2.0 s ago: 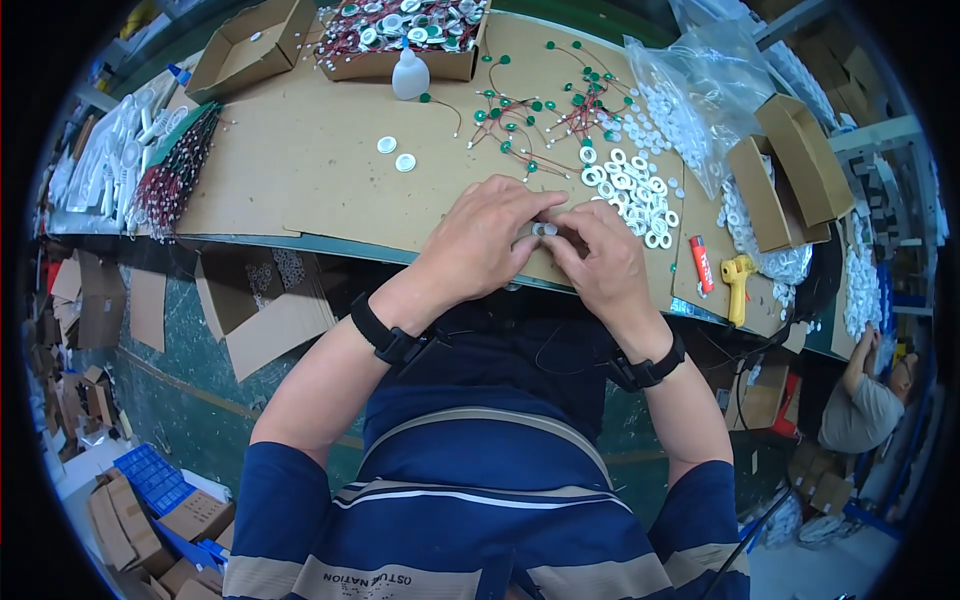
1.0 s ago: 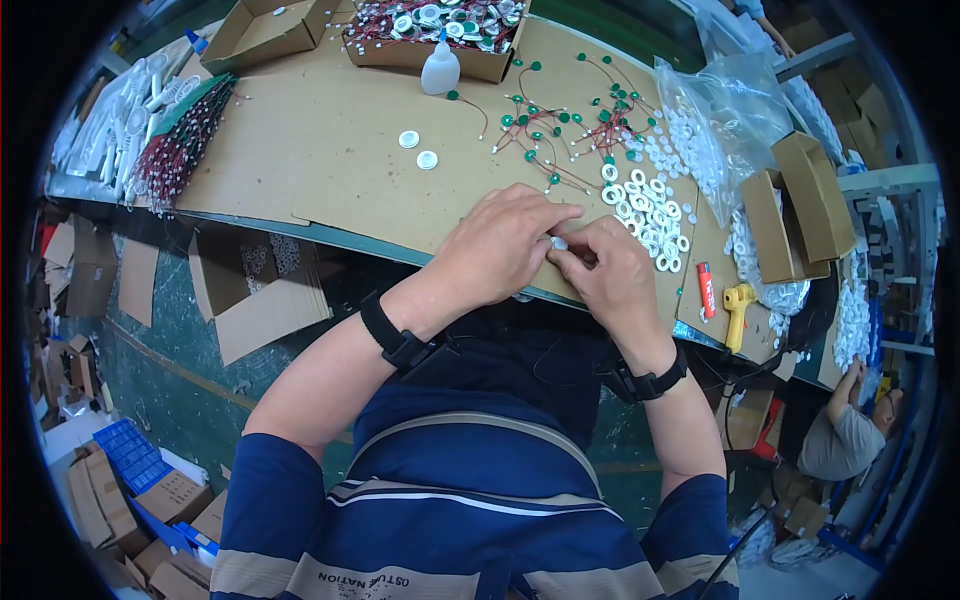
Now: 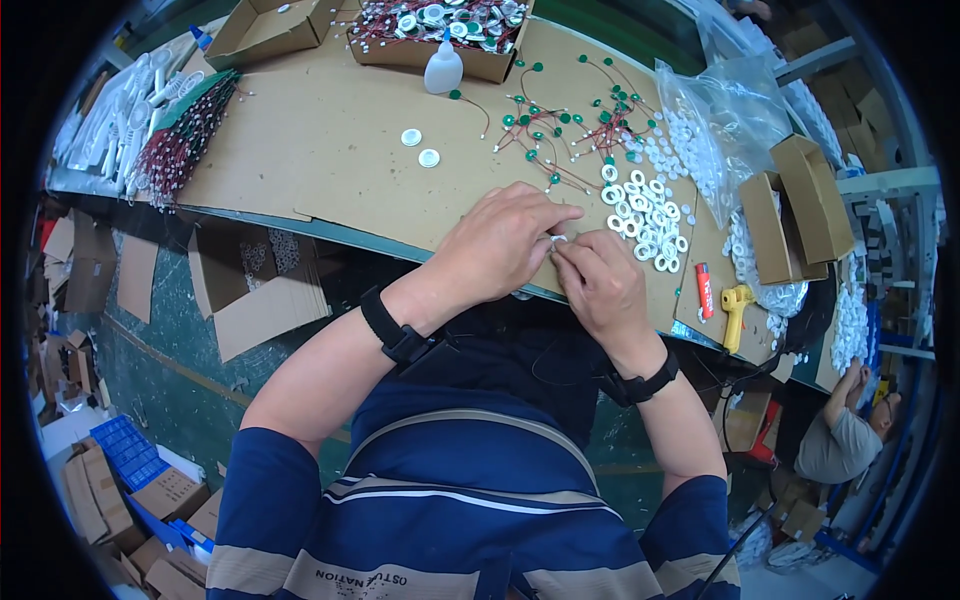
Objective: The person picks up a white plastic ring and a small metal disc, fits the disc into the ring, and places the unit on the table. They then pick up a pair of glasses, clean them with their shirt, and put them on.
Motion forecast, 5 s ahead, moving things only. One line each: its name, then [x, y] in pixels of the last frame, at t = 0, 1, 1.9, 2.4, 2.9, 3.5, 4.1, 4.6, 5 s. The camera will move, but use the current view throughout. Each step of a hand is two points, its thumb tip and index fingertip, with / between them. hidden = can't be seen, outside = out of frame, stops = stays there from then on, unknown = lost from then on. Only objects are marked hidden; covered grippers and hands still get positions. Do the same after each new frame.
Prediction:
white plastic ring: [558, 240] hidden [447, 170] stops
white plastic ring: hidden hidden [586, 232] [541, 213] [528, 244] [547, 253] [556, 254] stops
small silvery disc: hidden hidden [593, 264] hidden hidden hidden [575, 256] [569, 253] [562, 254]
left hand: [543, 243]/[574, 214] [467, 196]/[479, 183] [573, 230]/[594, 220] [537, 199]/[547, 193] [519, 236]/[534, 231] [532, 259]/[553, 239] [545, 261]/[580, 227] stops
right hand: [561, 257]/[563, 247] [685, 221]/[690, 212] [592, 273]/[598, 265] [561, 257]/[569, 248] [570, 254]/[581, 248] [574, 265]/[574, 248] [574, 267]/[578, 249] [572, 264]/[569, 243] [569, 262]/[563, 245]

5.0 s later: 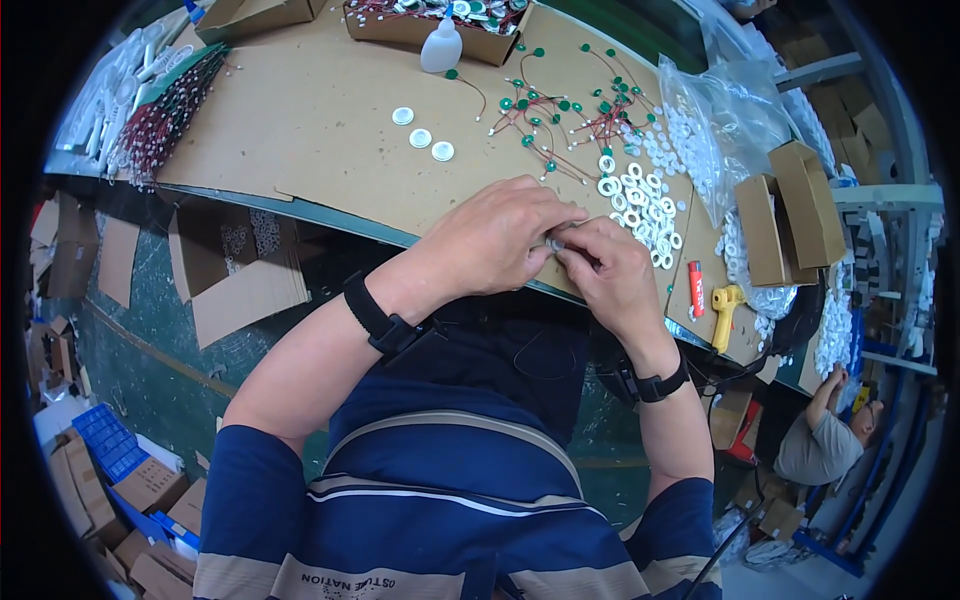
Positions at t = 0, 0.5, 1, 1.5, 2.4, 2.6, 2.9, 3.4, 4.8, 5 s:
white plastic ring: [552, 244] [553, 239] [553, 236] [553, 233] [553, 236] [551, 239] [555, 241] [555, 234] [446, 142] [446, 142]
left hand: [541, 249]/[579, 214] [541, 244]/[581, 209] [540, 238]/[579, 210] [543, 236]/[581, 206] [546, 237]/[580, 205] [547, 238]/[580, 207] [547, 238]/[581, 206] [548, 246]/[589, 206] [588, 254]/[625, 229] [581, 259]/[612, 239]
right hand: [564, 253]/[559, 235] [566, 247]/[562, 227] [562, 245]/[562, 226] [563, 243]/[569, 229] [566, 248]/[566, 232] [569, 253]/[562, 229] [570, 251]/[564, 227] [564, 246]/[565, 225] [668, 238]/[672, 223] [618, 271]/[620, 256]

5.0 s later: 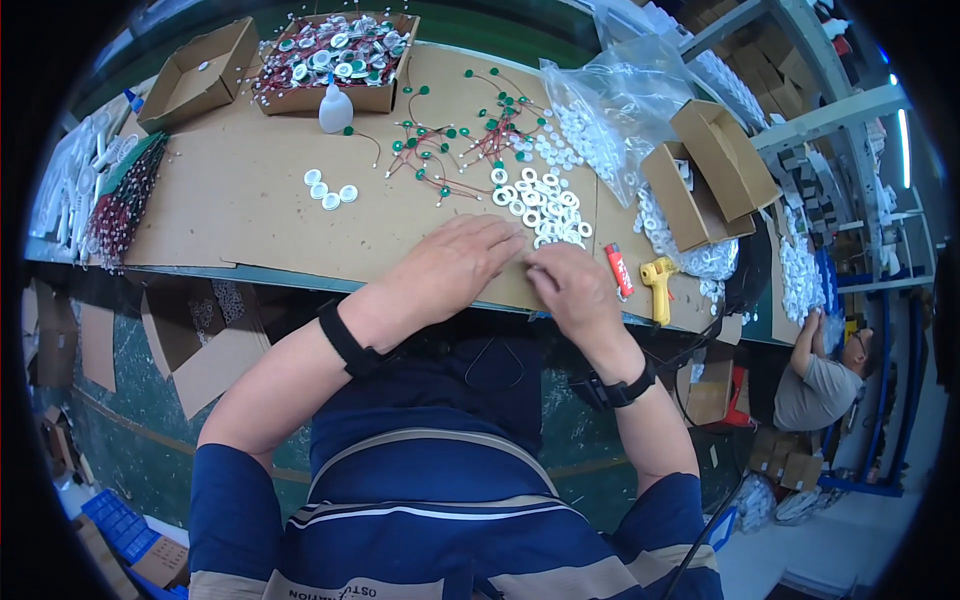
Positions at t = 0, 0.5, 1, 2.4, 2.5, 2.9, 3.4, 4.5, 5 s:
white plastic ring: hidden [452, 255] [449, 256] [439, 260] [440, 260] hidden hidden [356, 213] [356, 213]
left hand: [495, 269]/[520, 243] [448, 263]/[473, 237] [447, 264]/[475, 230] [431, 269]/[459, 225] [424, 269]/[453, 224] [429, 263]/[439, 250] [380, 240]/[387, 230] [490, 258]/[514, 236] [482, 255]/[499, 242]
right hand: [534, 272]/[531, 257] [517, 276]/[517, 257] [510, 274]/[508, 257] [449, 266]/[437, 247] [449, 264]/[439, 245] [470, 248]/[466, 238] [493, 257]/[487, 246] [566, 186]/[560, 177] [560, 196]/[558, 185]

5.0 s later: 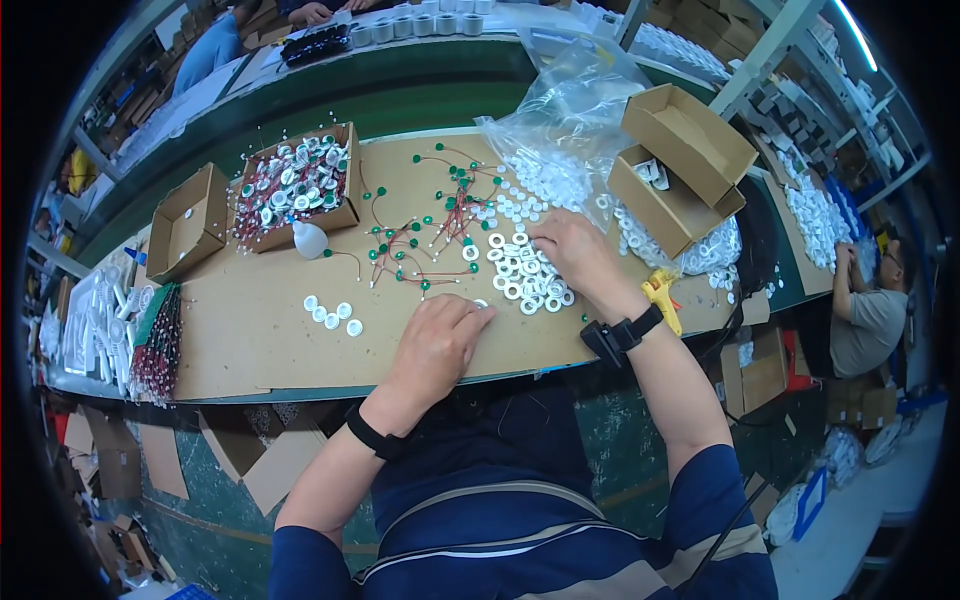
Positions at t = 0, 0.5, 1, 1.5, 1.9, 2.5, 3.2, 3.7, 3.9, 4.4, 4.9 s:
white plastic ring: [480, 304] [479, 294] hidden hidden hidden [446, 336] [435, 338] [433, 336] [430, 336] [439, 336] [455, 328]
small silvery disc: hidden hidden hidden hidden hidden [493, 318] [549, 259] [647, 250] [660, 261] [697, 221] [574, 290]
left hand: [478, 329]/[488, 314] [477, 318]/[482, 302] [456, 332]/[461, 320] [448, 330]/[455, 303] [453, 343]/[465, 325] [441, 345]/[448, 306] [428, 352]/[435, 319] [421, 348]/[430, 315] [419, 348]/[427, 316] [429, 347]/[436, 318] [444, 335]/[455, 306]
right hand: [540, 244]/[535, 234] [540, 241]/[545, 237] [534, 228]/[528, 222] [536, 232]/[531, 222] [498, 332]/[492, 322] [503, 328]/[495, 312] [535, 256]/[540, 244] [636, 245]/[645, 235] [650, 253]/[659, 245] [688, 229]/[678, 219] [587, 289]/[581, 279]

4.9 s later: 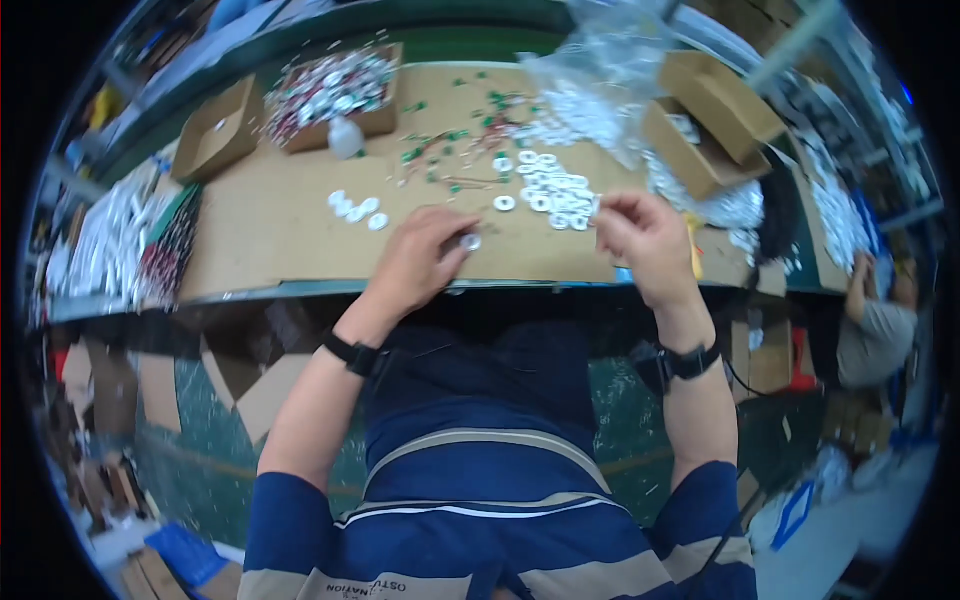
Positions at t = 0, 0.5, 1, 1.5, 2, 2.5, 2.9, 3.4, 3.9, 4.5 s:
white plastic ring: [471, 242] [457, 249] [454, 250] [458, 253] [458, 256] [458, 258] [459, 256] hidden hidden [372, 217]
small silvery disc: [595, 206] [508, 257] [512, 258] [484, 247] [476, 253] [476, 257] hidden hidden hidden hidden
left hand: [459, 249]/[474, 219] [455, 252]/[476, 216] [463, 252]/[480, 216] [463, 257]/[482, 216] [461, 258]/[481, 213] [461, 257]/[481, 215] [461, 258]/[480, 214] [457, 257]/[462, 240] [433, 224]/[437, 199] [475, 249]/[486, 238]
right hand: [608, 204]/[603, 197] [514, 266]/[510, 248] [518, 265]/[513, 248] [494, 253]/[485, 239] [487, 254]/[476, 242] [486, 257]/[479, 245] [486, 255]/[477, 245] [554, 172]/[549, 165] [571, 157]/[563, 152] [533, 236]/[521, 227]

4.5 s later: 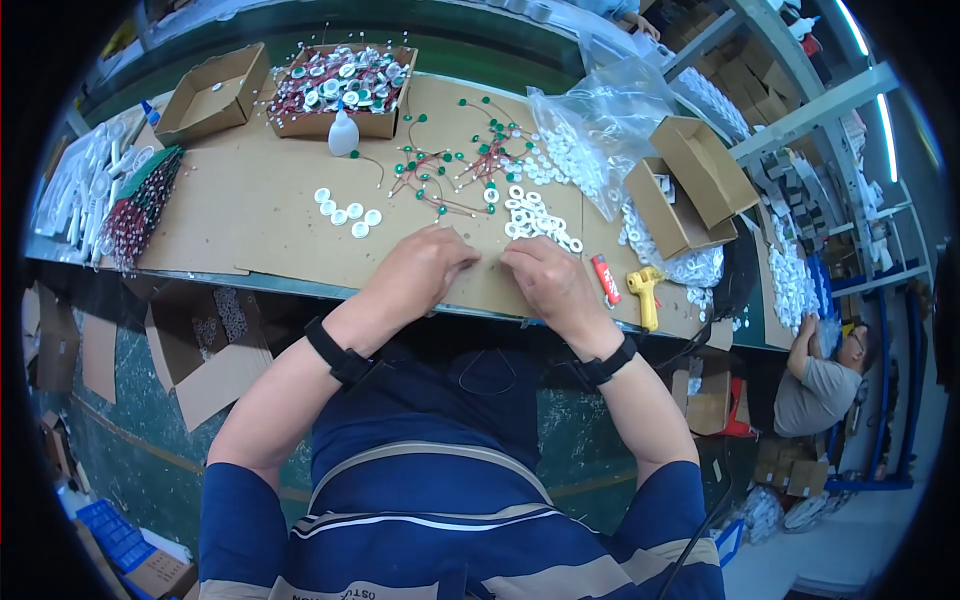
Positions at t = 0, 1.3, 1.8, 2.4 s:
left hand: [462, 268]/[474, 258] [447, 272]/[471, 238] stops
right hand: [519, 266]/[510, 255] [470, 270]/[468, 254] [466, 271]/[464, 257] [467, 274]/[462, 261]

